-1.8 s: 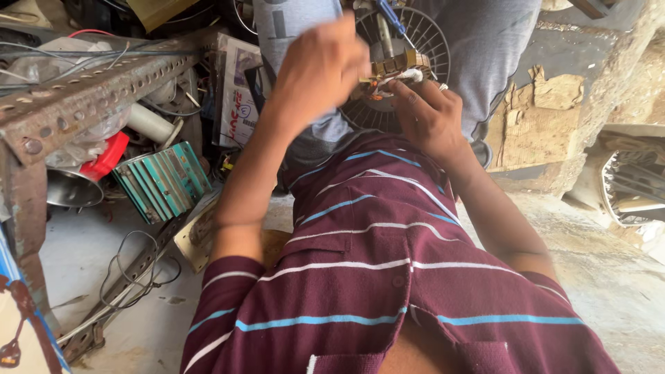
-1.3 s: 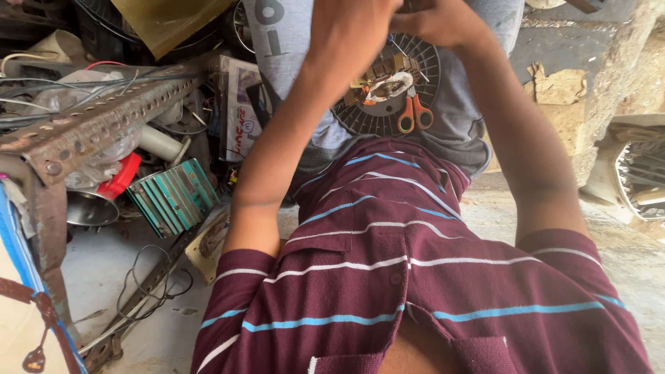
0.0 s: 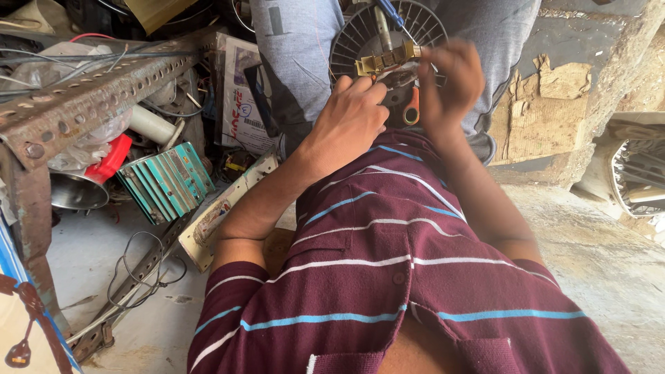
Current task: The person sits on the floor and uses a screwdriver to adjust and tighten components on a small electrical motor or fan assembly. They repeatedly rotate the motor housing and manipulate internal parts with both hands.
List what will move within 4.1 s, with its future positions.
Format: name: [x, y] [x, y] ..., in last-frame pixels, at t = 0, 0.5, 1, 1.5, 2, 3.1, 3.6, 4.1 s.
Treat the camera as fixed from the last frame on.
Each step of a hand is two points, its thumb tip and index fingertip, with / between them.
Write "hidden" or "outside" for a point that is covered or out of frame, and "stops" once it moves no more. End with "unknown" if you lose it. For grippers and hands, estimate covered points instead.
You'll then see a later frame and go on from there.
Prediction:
fan motor stator with metal shaft: [388, 64] [391, 63] [405, 67] [397, 64] [393, 65] [403, 69] stops
left hand: [385, 128]/[377, 123] [377, 27]/[363, 23] [404, 36]/[398, 38] [368, 80]/[361, 85] unknown
right hand: [411, 67]/[414, 62] [384, 107]/[389, 83] [405, 15]/[398, 3] [390, 102]/[386, 78] [398, 13]/outside [404, 24]/[394, 8] [391, 108]/[389, 85] [400, 16]/[395, 0]

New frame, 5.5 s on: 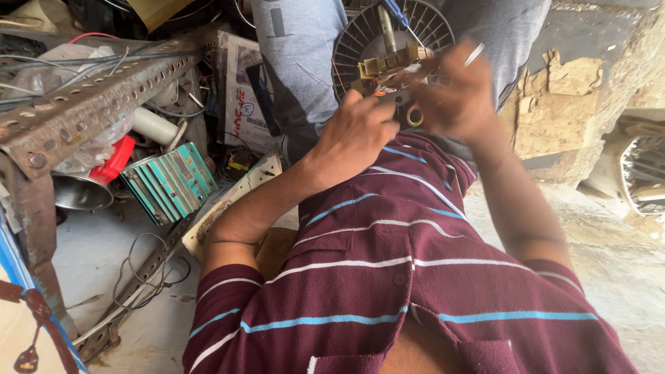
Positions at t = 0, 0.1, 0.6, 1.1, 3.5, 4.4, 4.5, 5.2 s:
fan motor stator with metal shaft: [393, 64] [394, 67] [396, 72] [389, 92] [396, 66] [394, 96] [385, 103] [330, 125]
right hand: [420, 79]/[410, 76] [411, 96]/[406, 83] [397, 119]/[398, 93] [419, 86]/[424, 82] [436, 45]/[421, 45] outside outside outside

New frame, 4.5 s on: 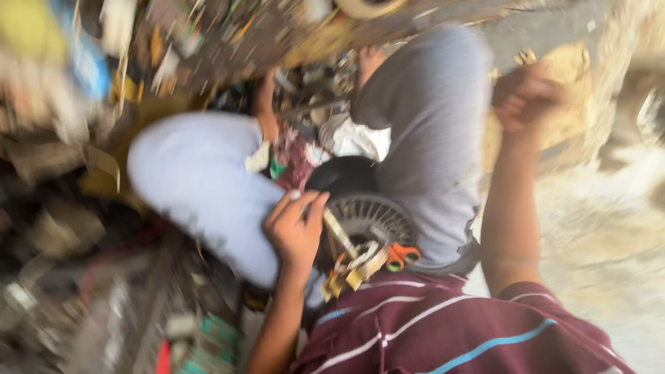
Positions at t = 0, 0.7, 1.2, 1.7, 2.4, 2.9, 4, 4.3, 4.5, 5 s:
fan motor stator with metal shaft: [356, 268] [317, 282] [312, 287] [316, 280] [333, 251] [362, 225] [363, 237] [367, 228] [372, 233] [373, 232]
blue-handled screwdriver: hidden hidden hidden hidden [507, 132] hidden hidden [399, 216] [445, 268] [382, 285]
left hand: [320, 196]/[312, 197] [269, 204]/[262, 205] [268, 220]/[262, 222] [267, 213]/[261, 215] [305, 180]/[299, 182] [336, 160]/[326, 160] [339, 172]/[328, 173] [340, 162]/[329, 164] [339, 164]/[330, 168] [336, 169]/[326, 171]
right hand: [566, 54]/[542, 64] [401, 15]/outside [423, 23]/[425, 22] [397, 13]/[408, 15] [482, 126]/[485, 122] outside unknown

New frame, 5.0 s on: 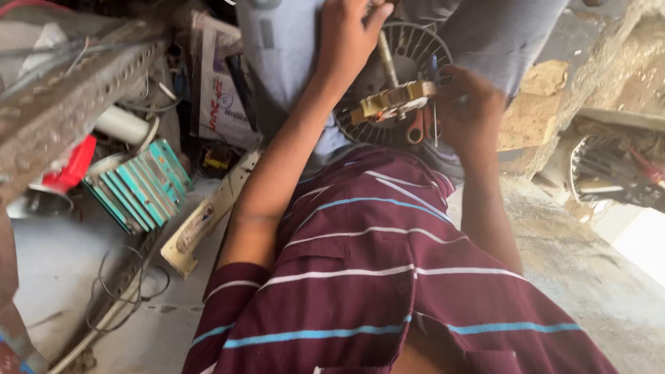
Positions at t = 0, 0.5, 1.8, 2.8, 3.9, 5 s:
fan motor stator with metal shaft: [393, 102] [395, 88] [399, 77] [392, 89] [391, 82] [397, 83]
blue-handled screwdriver: [434, 91] [442, 103] stops
left hand: [392, 5]/[380, 4] [397, 4]/outside [398, 45]/[398, 47] [379, 24]/[366, 9] [399, 35]/[397, 35] [407, 37]/[410, 26]
right hand: [443, 88]/[447, 67] [396, 38]/[394, 28] [400, 28]/[392, 4] [399, 110]/[410, 91] [398, 25]/outside [401, 21]/outside

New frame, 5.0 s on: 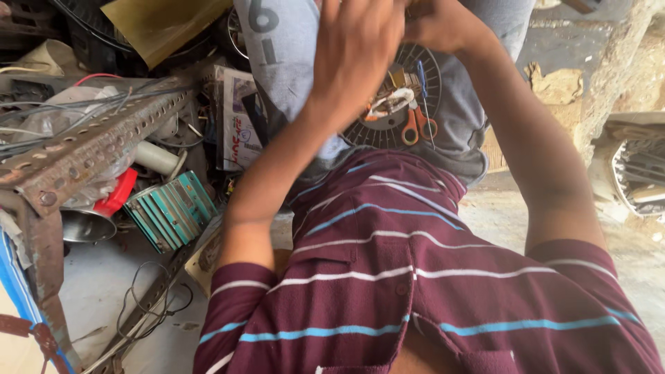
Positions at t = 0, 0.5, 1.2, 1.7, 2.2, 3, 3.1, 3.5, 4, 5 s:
fan motor stator with metal shaft: [391, 96] [393, 94] [404, 92] [383, 92] [408, 90] [390, 96] [401, 96] [389, 95] stops
left hand: [388, 50]/[389, 41] [371, 118]/[361, 123] [386, 110]/[386, 101] [374, 51]/[358, 50] [390, 100]/[389, 97] [387, 36]/[387, 36] [388, 61]/[388, 61] [367, 122]/[350, 125] [396, 27]/[395, 26] [411, 2]/outside
right hand: [385, 42]/[374, 21] [393, 131]/[387, 116] [396, 57]/[391, 52] [388, 135]/[386, 107] [397, 60]/[385, 54] [389, 41]/[386, 23] [392, 49]/[385, 38] [394, 124]/[385, 110] [388, 40]/[383, 20] [385, 42]/[384, 14]

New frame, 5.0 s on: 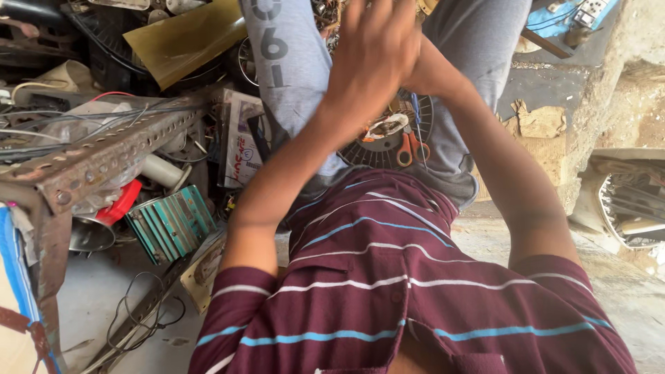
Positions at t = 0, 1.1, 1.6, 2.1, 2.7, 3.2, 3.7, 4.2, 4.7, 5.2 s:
left hand: [406, 39]/[402, 32] [397, 61]/[396, 56] [364, 145]/[355, 145] unknown
right hand: [383, 73]/[382, 50] [391, 79]/[387, 67] [394, 155]/[382, 140] [384, 81]/[379, 68] [393, 150]/[382, 139] [385, 75]/[381, 62] [387, 151]/[380, 136] [377, 71]/[381, 59] [391, 149]/[380, 136] [381, 70]/[377, 51]

